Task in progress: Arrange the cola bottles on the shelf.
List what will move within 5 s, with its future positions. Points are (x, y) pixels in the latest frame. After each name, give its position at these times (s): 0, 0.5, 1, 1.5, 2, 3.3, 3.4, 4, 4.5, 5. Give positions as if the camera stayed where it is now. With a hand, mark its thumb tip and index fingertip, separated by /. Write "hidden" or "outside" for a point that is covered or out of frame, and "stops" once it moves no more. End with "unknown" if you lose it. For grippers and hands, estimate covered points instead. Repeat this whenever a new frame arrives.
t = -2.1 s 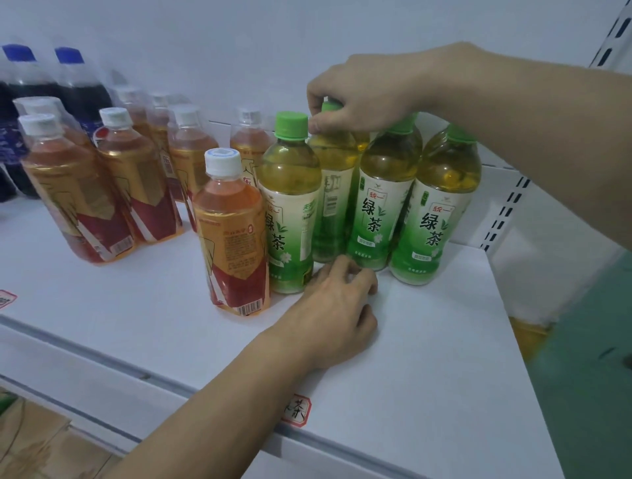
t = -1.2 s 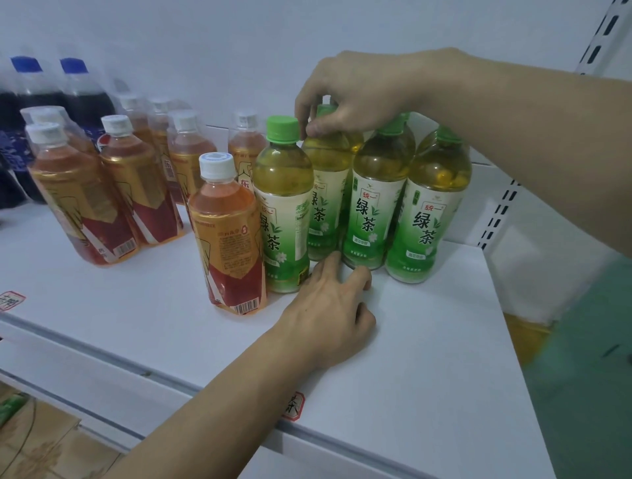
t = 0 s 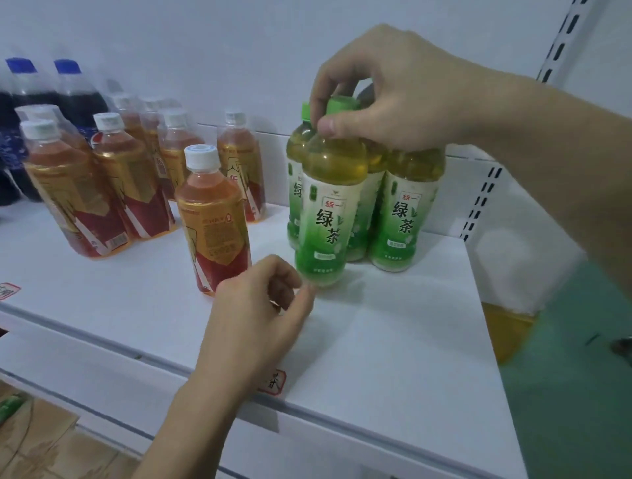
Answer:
green tea bottle: (330, 196) (400, 214) (402, 221) (409, 227) stops
left hand: (317, 288)/(305, 275) (386, 299)/(372, 255) (379, 296)/(370, 256) (280, 324)/(293, 289) outside/(7, 272) outside outside outside outside outside/(3, 314)
right hand: (311, 126)/(309, 127) (395, 141)/(390, 136) (402, 153)/(398, 114) (327, 384)/(318, 340) outside/(15, 307) outside outside outside outside unknown

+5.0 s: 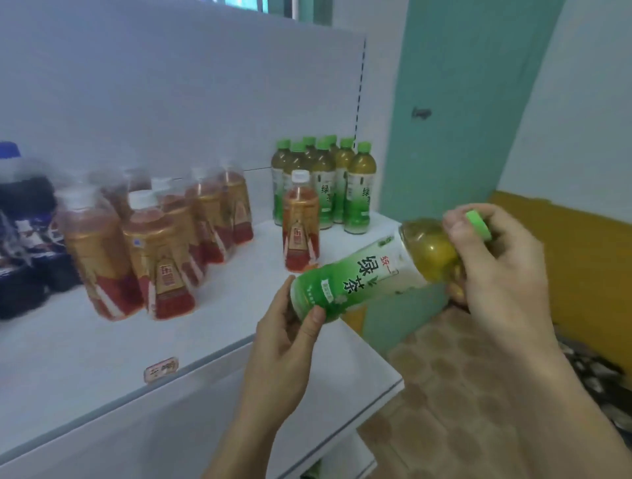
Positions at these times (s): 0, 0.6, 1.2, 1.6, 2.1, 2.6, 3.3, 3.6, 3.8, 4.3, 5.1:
green tea bottle: (387, 267) (352, 185) (322, 197) (317, 201) (312, 202) (311, 201) (334, 197) stops
left hand: (320, 305)/(314, 277) (370, 228)/(359, 216) (350, 227)/(332, 225) (359, 225)/(327, 214) (353, 230)/(332, 213) (352, 231)/(333, 211) (320, 288)/(306, 278) (143, 372)/(121, 365) outside outside outside
right hand: (448, 209)/(440, 227) (360, 131)/(358, 133) (335, 151)/(333, 149) (387, 134)/(385, 128) (366, 223)/(362, 200) (369, 224)/(360, 200) (353, 278)/(346, 271) (242, 358)/(229, 348) (102, 451)/(81, 430) outside outside

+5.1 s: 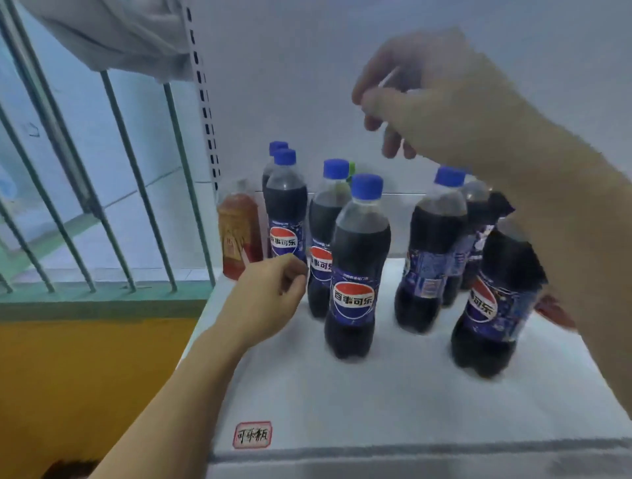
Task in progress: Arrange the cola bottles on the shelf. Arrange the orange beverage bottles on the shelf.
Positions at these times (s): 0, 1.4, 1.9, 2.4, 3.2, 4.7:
green tea bottle: (351, 176) outside outside outside outside outside
left hand: (301, 277)/(306, 270) outside/(583, 47) outside outside outside outside

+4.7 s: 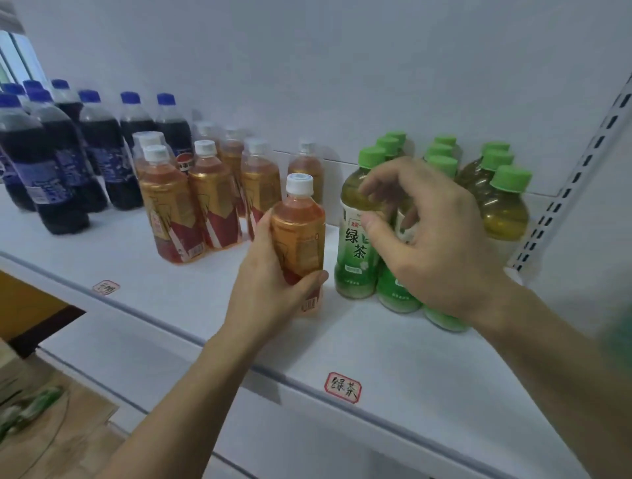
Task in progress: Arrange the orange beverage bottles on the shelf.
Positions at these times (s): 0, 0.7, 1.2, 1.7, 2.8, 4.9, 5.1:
orange drink bottle with white cap: (298, 245) (247, 218) stops
orange drink bottle with clear cup lid: (148, 168) (148, 168) (148, 168) (148, 168) (166, 189) hidden (234, 134)
orange drink bottle with clear cup lid: (205, 138) (205, 138) (205, 138) (205, 138) (194, 138) (85, 127) (85, 127)
left hand: (327, 276)/(283, 211) (246, 237)/(193, 191) (263, 266)/(274, 252) (141, 231)/(150, 232) (164, 214)/(164, 178) (192, 218)/(202, 212) (192, 218)/(202, 213)
right hand: (367, 217)/(366, 198) (430, 246)/(429, 228) (361, 319)/(369, 290) (179, 256)/(180, 230) (187, 141)/(198, 117) unknown

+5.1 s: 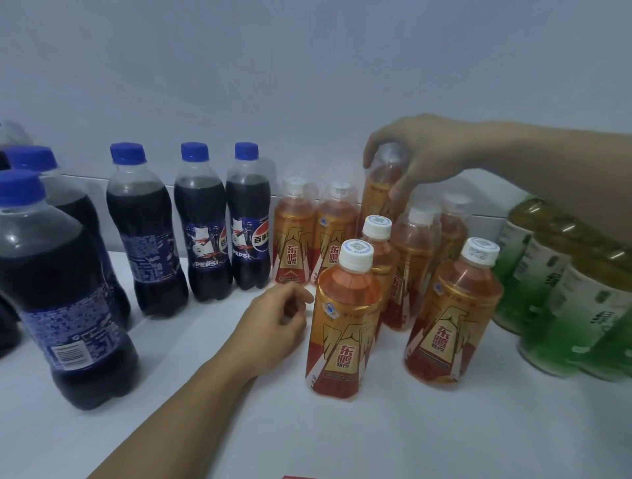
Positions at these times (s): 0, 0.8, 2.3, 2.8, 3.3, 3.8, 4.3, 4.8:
orange drink bottle with white cap: (344, 321) (344, 321) (293, 258) (288, 255) (289, 256) (292, 257) stops
orange drink bottle with white cap: (379, 265) (379, 265) (379, 265) (365, 264) (351, 263) (337, 262) (340, 268) (340, 268)
orange drink bottle with clear cup lid: (383, 198) (384, 285) stops
orange drink bottle with clear cup lid: (411, 267) (411, 267) (411, 267) (411, 267) (411, 267) (411, 267) (401, 268) (388, 270)
left hand: (303, 310)/(314, 299) (301, 313)/(314, 306) (282, 289)/(269, 278) (278, 291)/(265, 277) (288, 301)/(274, 266) stops
right hand: (391, 199)/(365, 172) (347, 181)/(349, 163) (293, 211)/(282, 191) unknown

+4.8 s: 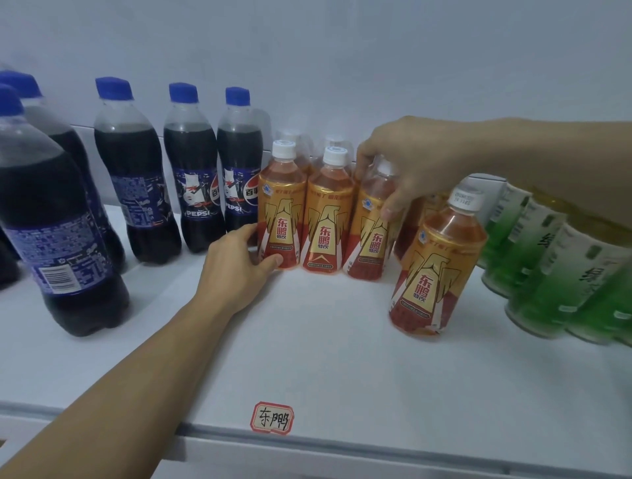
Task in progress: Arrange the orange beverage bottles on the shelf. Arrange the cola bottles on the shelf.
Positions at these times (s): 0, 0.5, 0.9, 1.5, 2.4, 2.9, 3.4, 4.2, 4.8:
orange drink bottle with white cap: (437, 266) (437, 266) (415, 259) (273, 231) stops
orange drink bottle with white cap: (281, 207) (280, 207) (278, 167) (278, 167) (278, 167) (278, 167) (278, 167) (278, 167) hidden
orange drink bottle with clear cup lid: (420, 217) (420, 217) (420, 217) (420, 217) (439, 231) (325, 258) (305, 248) (328, 254) (328, 254)
left hand: (280, 255)/(267, 222) (280, 254)/(264, 221) (267, 241)/(254, 225) (238, 221)/(242, 263) (247, 222)/(260, 258) (243, 224)/(245, 270) (240, 216)/(256, 256) (226, 221)/(234, 262) (50, 353)/(34, 401)
right hand: (371, 223)/(351, 180) (376, 152)/(393, 139) (398, 214)/(407, 209) (245, 174)/(251, 178) (425, 218)/(421, 184) (320, 239)/(330, 193) (298, 226)/(310, 170) (346, 318)/(360, 290) (183, 368)/(184, 345)

